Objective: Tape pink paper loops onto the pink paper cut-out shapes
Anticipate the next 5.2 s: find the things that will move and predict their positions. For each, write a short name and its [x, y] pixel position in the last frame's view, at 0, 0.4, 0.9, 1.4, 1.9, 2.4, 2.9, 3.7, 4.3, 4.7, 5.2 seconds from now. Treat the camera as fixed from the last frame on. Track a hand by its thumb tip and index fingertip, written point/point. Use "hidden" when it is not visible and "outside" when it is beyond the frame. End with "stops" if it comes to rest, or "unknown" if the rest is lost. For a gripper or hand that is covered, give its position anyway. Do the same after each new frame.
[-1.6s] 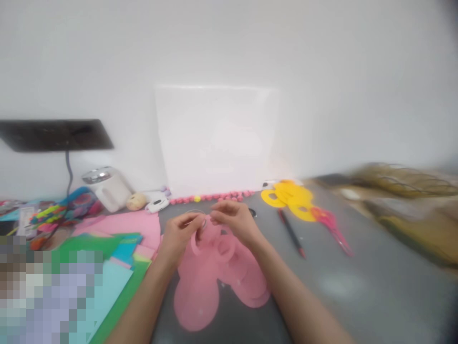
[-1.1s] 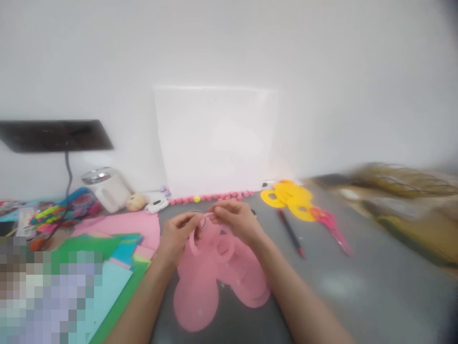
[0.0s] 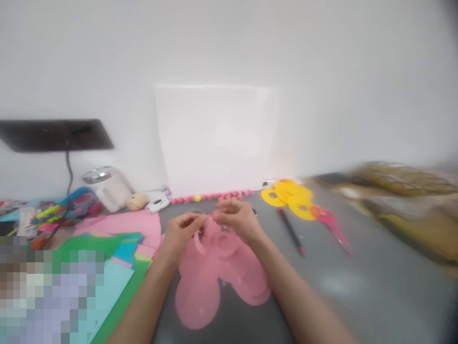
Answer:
pink paper spiral strip: [215, 240] [216, 241] [217, 245] [216, 252] [214, 250] [214, 247] [214, 245] [216, 245] [217, 241] stops
left hand: [206, 218]/[207, 227] [210, 218]/[211, 230] [213, 223]/[211, 242] [217, 229]/[208, 246] [209, 219]/[208, 233] [209, 220]/[212, 227] [207, 215]/[208, 226] stops
right hand: [214, 217]/[216, 208] [211, 227]/[216, 214] [209, 240]/[212, 221] [205, 254]/[206, 224] [208, 224]/[204, 221] [214, 214]/[208, 215] [217, 209]/[215, 207] [216, 211]/[221, 210] [216, 213]/[220, 215] [217, 210]/[220, 215] [215, 217]/[215, 213]

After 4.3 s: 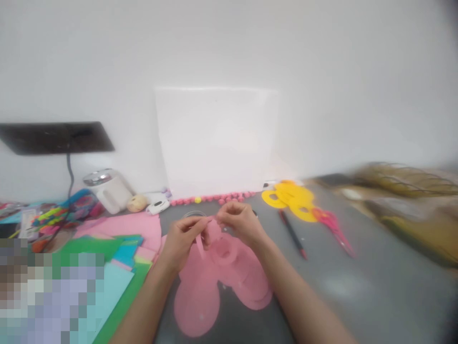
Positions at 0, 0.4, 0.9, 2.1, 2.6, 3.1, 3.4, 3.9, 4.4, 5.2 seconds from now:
pink paper spiral strip: [217, 244] [217, 243] [216, 241] [215, 239] [211, 239] [209, 238] [209, 237] [209, 237] stops
left hand: [209, 220]/[211, 231] [208, 220]/[209, 233] [208, 220]/[208, 230] [209, 220]/[209, 231] [208, 220]/[208, 231] [208, 219]/[208, 231] [208, 219]/[208, 232] [209, 219]/[210, 229] [210, 219]/[210, 230] [206, 218]/[210, 221]

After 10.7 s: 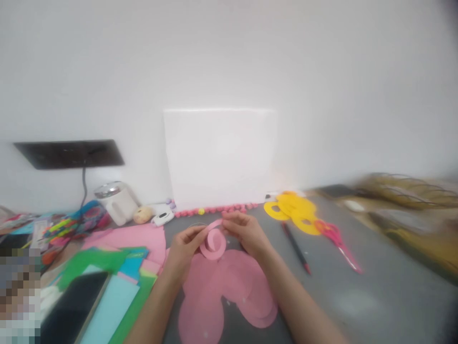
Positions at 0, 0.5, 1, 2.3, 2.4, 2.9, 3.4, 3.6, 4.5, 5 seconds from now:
left hand: [209, 230]/[211, 229] [209, 230]/[212, 228] [212, 230]/[214, 230] [213, 231]/[215, 233] [214, 232]/[216, 235] [214, 235]/[215, 229] [216, 235]/[217, 231] [214, 233]/[215, 237] [212, 232]/[215, 236] [213, 235]/[219, 230]
right hand: [225, 222]/[224, 219] [225, 221]/[224, 221] [222, 226]/[227, 227] [222, 227]/[220, 225] stops

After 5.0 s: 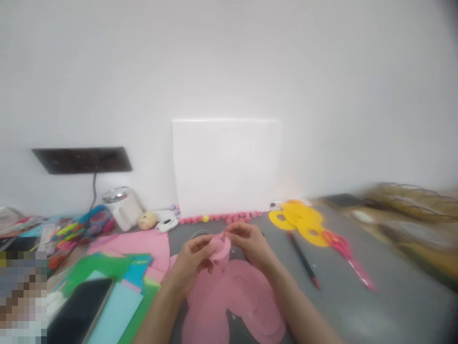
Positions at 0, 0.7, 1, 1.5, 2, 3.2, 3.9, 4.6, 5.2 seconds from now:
left hand: [219, 243]/[225, 238] [222, 244]/[227, 240] [221, 243]/[226, 239] [221, 244]/[225, 244] [222, 243]/[223, 248] [220, 243]/[220, 245] [220, 242]/[221, 239] [220, 241]/[217, 241] [218, 239]/[219, 245]
right hand: [227, 234]/[226, 233] [223, 237]/[224, 236] [223, 237]/[224, 237] [222, 239]/[224, 239] [222, 241]/[223, 239] [221, 243]/[220, 240] [223, 244]/[221, 242] [224, 246]/[214, 238] [220, 247]/[219, 245]

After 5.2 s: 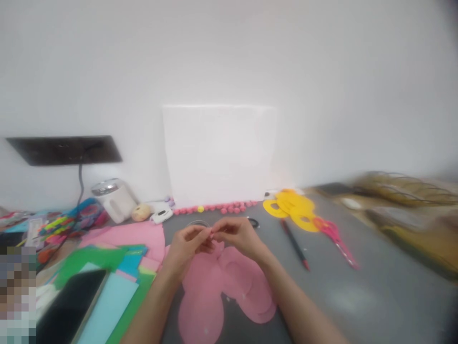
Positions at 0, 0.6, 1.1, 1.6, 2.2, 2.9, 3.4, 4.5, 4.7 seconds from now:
left hand: [211, 229]/[213, 234] [210, 232]/[210, 232] [211, 232]/[210, 231] [210, 232]/[208, 227] [211, 230]/[208, 227] [210, 229]/[207, 225] [210, 230]/[210, 228] [212, 232]/[209, 218] [212, 230]/[210, 223]

